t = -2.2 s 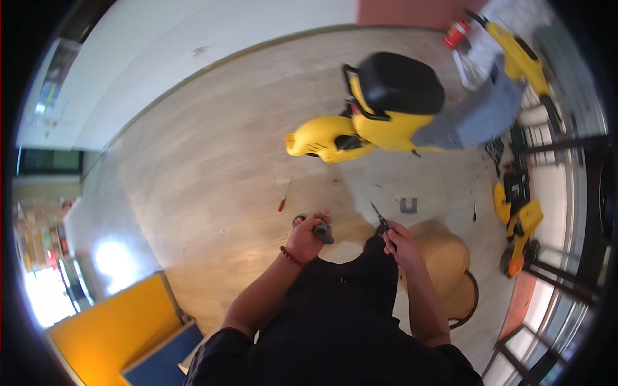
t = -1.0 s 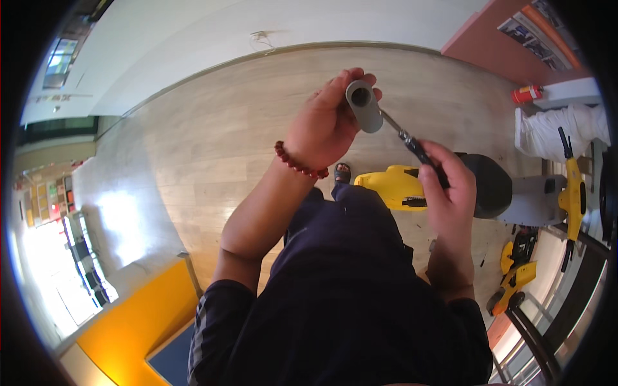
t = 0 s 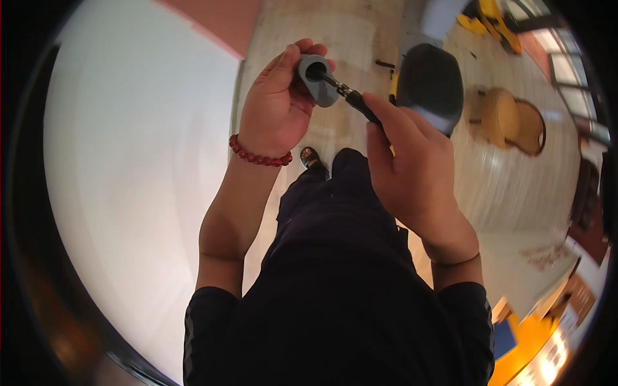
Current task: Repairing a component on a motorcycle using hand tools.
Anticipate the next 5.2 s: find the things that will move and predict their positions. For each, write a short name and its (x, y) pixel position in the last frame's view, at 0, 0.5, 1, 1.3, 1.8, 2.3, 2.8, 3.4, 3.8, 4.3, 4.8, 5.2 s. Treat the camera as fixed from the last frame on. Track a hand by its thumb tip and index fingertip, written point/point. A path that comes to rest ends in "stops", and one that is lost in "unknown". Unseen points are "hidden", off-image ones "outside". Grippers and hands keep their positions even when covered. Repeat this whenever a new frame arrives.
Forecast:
grey plastic hook: (317, 78) (345, 26) outside outside outside outside (430, 3) (438, 12) (428, 11) (434, 7) (433, 2) outside
black-handled socket wrench: (366, 109) (374, 35) outside outside outside outside (438, 16) (438, 25) (427, 25) (431, 19) (431, 15) (431, 13)
left hand: (283, 50)/(306, 45) outside/(346, 3) outside outside outside outside outside/(435, 1) (438, 4)/(441, 10) (429, 3)/(432, 9) (433, 1)/(438, 5) outside outside
right hand: (376, 129)/(369, 101) (381, 52)/(379, 33) outside outside outside outside (436, 19)/(441, 22) (435, 27)/(439, 29) (425, 26)/(428, 27) (428, 22)/(433, 22) (427, 19)/(432, 18) (428, 16)/(433, 15)

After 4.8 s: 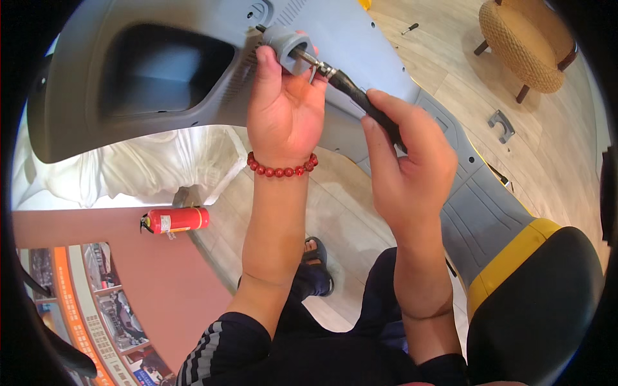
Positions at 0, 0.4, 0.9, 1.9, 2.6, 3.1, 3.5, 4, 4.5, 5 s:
grey plastic hook: (288, 48) (277, 35) (273, 33) (277, 19) (277, 18) (274, 28) (275, 17) (267, 21) stops
black-handled socket wrench: (357, 96) (345, 87) (348, 80) (352, 63) (352, 61) (337, 69) (336, 67) (346, 80) stops
left hand: (244, 54)/(280, 32) (240, 40)/(275, 23) (241, 41)/(262, 23) (251, 49)/(281, 36) (257, 36)/(299, 17) (265, 36)/(298, 26) (259, 35)/(300, 21) (243, 43)/(290, 17) (258, 36)/(292, 17) (254, 40)/(296, 16)
right hand: (370, 124)/(375, 100) (353, 110)/(357, 85) (357, 104)/(362, 83) (364, 85)/(366, 59) (366, 78)/(366, 55) (360, 82)/(345, 84) (357, 81)/(342, 82) (373, 82)/(355, 76) (415, 41)/(365, 83) (343, 118)/(346, 82)

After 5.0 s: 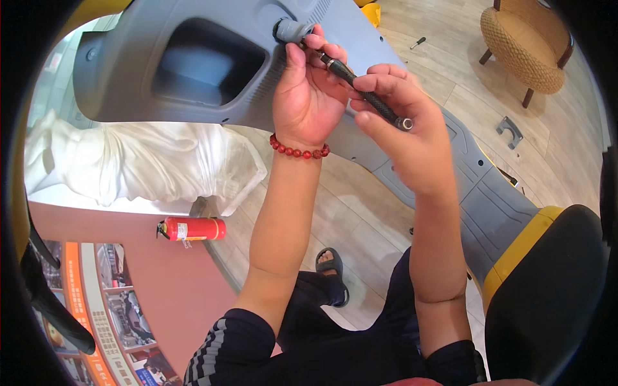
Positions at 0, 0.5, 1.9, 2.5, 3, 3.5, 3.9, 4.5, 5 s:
black-handled socket wrench: (357, 84) (351, 74) (362, 69) (353, 69) (356, 74) (347, 83) (350, 69) (344, 68) (347, 74)
left hand: (280, 50)/(314, 30) (269, 47)/(310, 30) (267, 46)/(298, 23) (275, 49)/(296, 16) (278, 53)/(303, 23) (277, 49)/(297, 26) (276, 49)/(298, 24) (268, 43)/(294, 23) (271, 40)/(291, 25)
right hand: (357, 113)/(359, 84) (366, 86)/(367, 92) (370, 85)/(375, 71) (369, 69)/(370, 91) (381, 70)/(362, 91) (365, 81)/(346, 98) (365, 93)/(363, 83) (361, 76)/(357, 86) (361, 80)/(366, 80)

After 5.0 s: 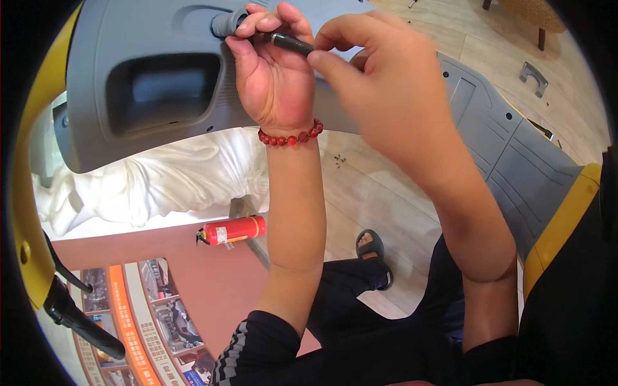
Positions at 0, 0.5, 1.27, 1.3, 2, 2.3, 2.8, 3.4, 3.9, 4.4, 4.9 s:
black-handled socket wrench: (299, 46) (303, 40) (305, 35) (306, 36) (304, 49) (306, 46) (312, 50) (305, 42) (310, 44) (317, 35) (303, 33)
left hand: (220, 40)/(237, 18) (225, 48)/(238, 18) (225, 44)/(236, 12) (225, 44)/(236, 12) (237, 50)/(255, 15) (242, 48)/(281, 20) (255, 39)/(279, 26) (235, 28)/(270, 12) (244, 51)/(230, 6) (230, 29)/outside (221, 34)/(227, 5)
right hand: (317, 47)/(327, 45) (339, 62)/(335, 45) (316, 44)/(330, 56) (319, 42)/(329, 60) (317, 45)/(316, 67) (319, 42)/(314, 66) (331, 63)/(337, 50) (321, 62)/(324, 39) (314, 59)/(332, 59) (325, 42)/(337, 54) (324, 43)/(336, 50)

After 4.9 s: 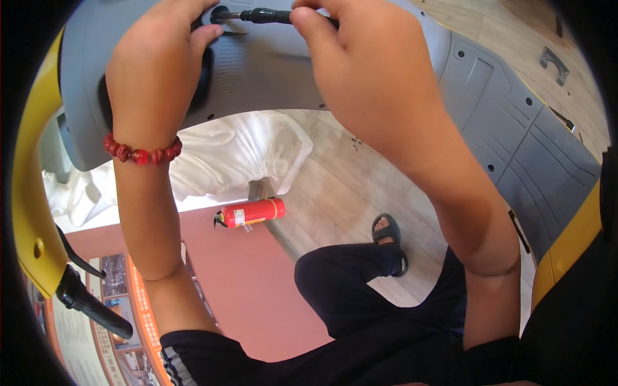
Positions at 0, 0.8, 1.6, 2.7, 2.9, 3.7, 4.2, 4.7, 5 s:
black-handled socket wrench: (284, 16) (274, 17) (292, 32) (283, 16) (286, 30) (306, 16) (292, 24) (296, 32) (304, 25)
right hand: (307, 24)/(322, 30) (330, 63)/(303, 30) (297, 10)/(323, 51) (321, 35)/(325, 25) (330, 35)/(320, 34) (323, 29)/(320, 45) (315, 22)/(316, 50) (306, 24)/(298, 47) outside/(311, 27)

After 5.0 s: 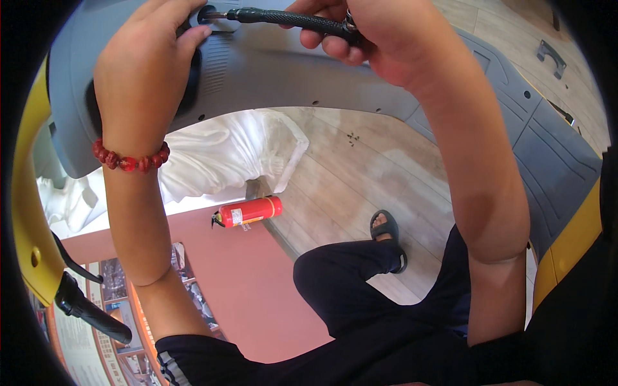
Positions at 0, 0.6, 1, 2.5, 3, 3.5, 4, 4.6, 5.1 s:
black-handled socket wrench: (292, 19) (293, 18) (293, 21) (280, 8) (269, 13) (282, 4) (246, 8) (272, 13) (281, 10)
left hand: (198, 27)/outside (193, 30)/outside (249, 18)/(288, 14) (198, 23)/outside (195, 23)/(195, 0) (204, 24)/outside (203, 20)/outside (194, 25)/(194, 2) (202, 21)/outside
right hand: outside/(300, 21) outside/(301, 18) outside/(299, 23) (286, 7)/(296, 46) (296, 18)/(311, 29) (311, 0)/(312, 1) (314, 29)/(298, 14) (299, 8)/(314, 38) (315, 2)/(313, 16)

